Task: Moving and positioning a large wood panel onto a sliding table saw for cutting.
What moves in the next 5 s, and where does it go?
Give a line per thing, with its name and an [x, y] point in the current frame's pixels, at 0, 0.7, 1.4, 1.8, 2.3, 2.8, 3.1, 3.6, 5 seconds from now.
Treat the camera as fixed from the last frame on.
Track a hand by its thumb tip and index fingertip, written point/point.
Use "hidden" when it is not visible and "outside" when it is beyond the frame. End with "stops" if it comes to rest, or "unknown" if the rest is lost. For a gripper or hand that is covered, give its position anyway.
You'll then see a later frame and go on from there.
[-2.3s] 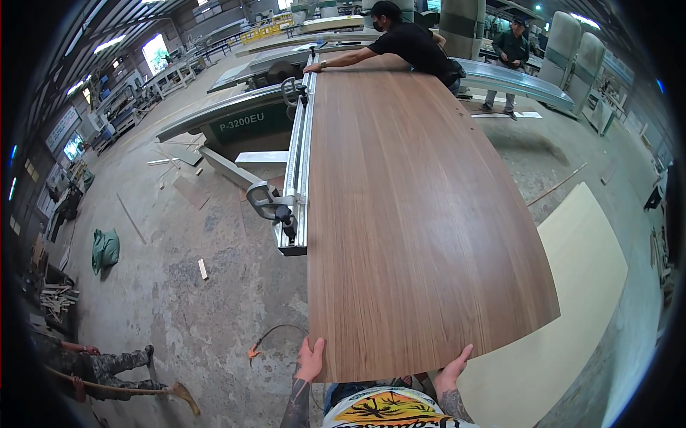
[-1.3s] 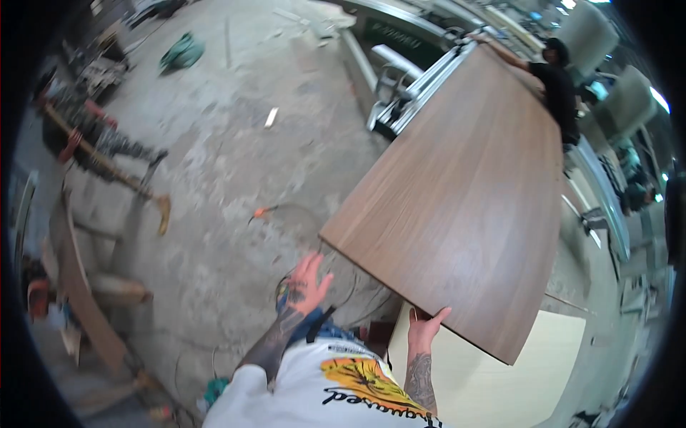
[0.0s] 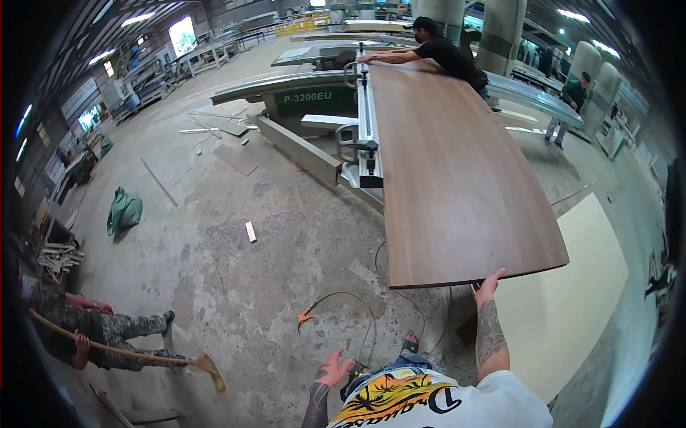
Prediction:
large brown wood-grain panel: [450, 160] [463, 165] [462, 160] [459, 155] [468, 152] [474, 154] [474, 154] [474, 156] [471, 149]
left hand: [350, 362]/[341, 351] [379, 274]/[366, 266] [394, 285]/[371, 271] [425, 287]/[406, 274] [412, 292]/[406, 276] [415, 288]/[409, 279] [428, 277]/[417, 264] [430, 296]/[425, 287] [435, 288]/[442, 263]
right hand: [504, 269]/[491, 272] [488, 275]/[473, 277] [490, 279]/[477, 280] [495, 280]/[483, 278] [463, 285]/[462, 288] [463, 282]/[466, 292] [463, 284]/[466, 293] [465, 285]/[466, 293] [469, 286]/[471, 291]

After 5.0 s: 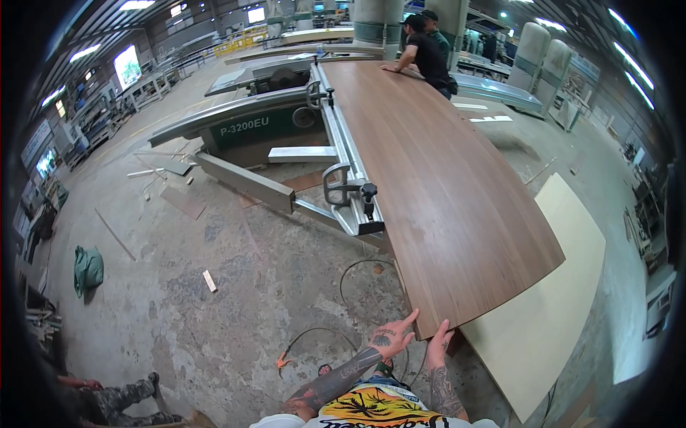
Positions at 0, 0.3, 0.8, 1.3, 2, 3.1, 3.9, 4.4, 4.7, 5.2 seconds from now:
large brown wood-grain panel: [431, 171] [433, 178] [434, 156] stops
left hand: [411, 335]/[414, 309] [411, 336]/[412, 310] [303, 402]/[293, 401] [295, 401]/[294, 404] [218, 350]/[218, 347] [229, 164]/[245, 165] [247, 241]/[252, 235] [210, 264]/[214, 266] [210, 264]/[213, 267] [215, 249]/[216, 254]
right hand: [447, 322]/[450, 322] [454, 321]/[453, 318] [436, 385]/[437, 390] [383, 348]/[383, 351] [318, 299]/[323, 305] [259, 211]/[264, 221] [238, 212]/[244, 214] [265, 323]/[263, 329] [275, 298]/[272, 302] [271, 301]/[270, 308]

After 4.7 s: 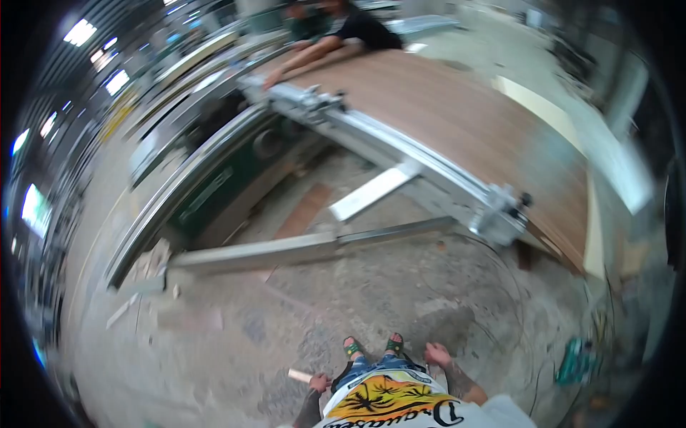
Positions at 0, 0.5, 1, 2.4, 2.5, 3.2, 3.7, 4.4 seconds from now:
left hand: [326, 374]/[327, 373] [313, 357]/[315, 358] [319, 327]/[317, 326] [454, 328]/[448, 328] [452, 336]/[446, 336] [483, 370]/[479, 372] [470, 367]/[468, 368] [482, 358]/[480, 359]
right hand: [427, 344]/[426, 349] [431, 351]/[430, 355] [417, 407]/[417, 410] [542, 327]/[540, 333] [546, 321]/[543, 326] [565, 292]/[562, 287] [549, 311]/[546, 312] [548, 294]/[545, 298]

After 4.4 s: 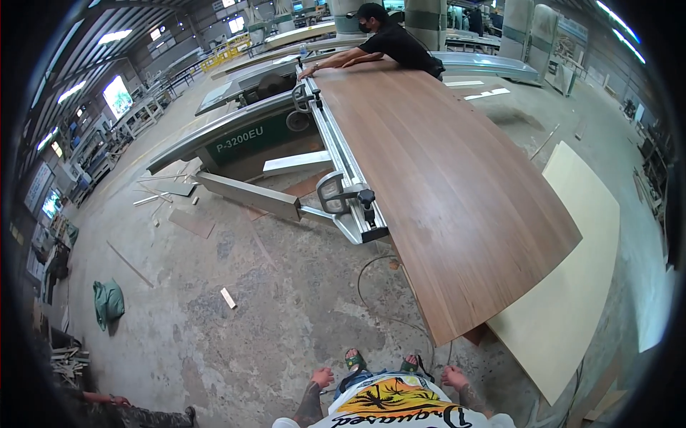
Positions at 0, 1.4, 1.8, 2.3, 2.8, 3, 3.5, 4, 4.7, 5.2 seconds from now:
left hand: [328, 367]/[330, 368] [443, 344]/[441, 310] [438, 347]/[436, 312] [437, 347]/[431, 310] [439, 344]/[431, 310] [438, 345]/[430, 310] [441, 347]/[430, 312] [443, 347]/[433, 312] [441, 338]/[430, 304] [449, 338]/[445, 304]
right hand: [446, 368]/[443, 370] [485, 306]/[496, 289] [479, 308]/[489, 292] [473, 317]/[482, 296] [483, 323]/[489, 299] [498, 313]/[503, 290] [500, 305]/[505, 281] [490, 321]/[497, 296] [489, 347]/[496, 323] [463, 345]/[472, 321]

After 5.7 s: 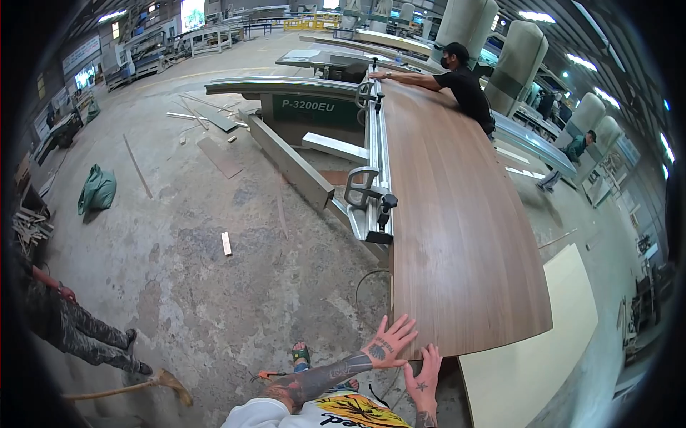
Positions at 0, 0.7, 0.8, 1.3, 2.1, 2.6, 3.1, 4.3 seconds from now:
large brown wood-grain panel: [456, 209] [464, 216] [464, 217] [464, 213] [463, 211] [475, 225] [469, 225] [464, 218]

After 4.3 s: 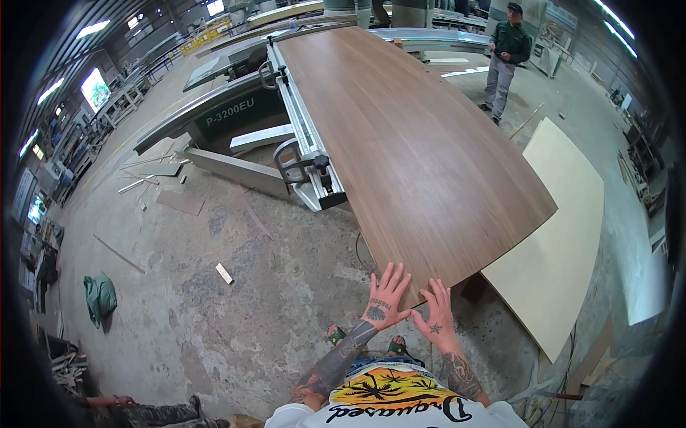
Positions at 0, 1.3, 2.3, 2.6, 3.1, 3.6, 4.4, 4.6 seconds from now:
large brown wood-grain panel: [402, 141] [403, 143] [394, 135] [391, 133] [399, 137] stops

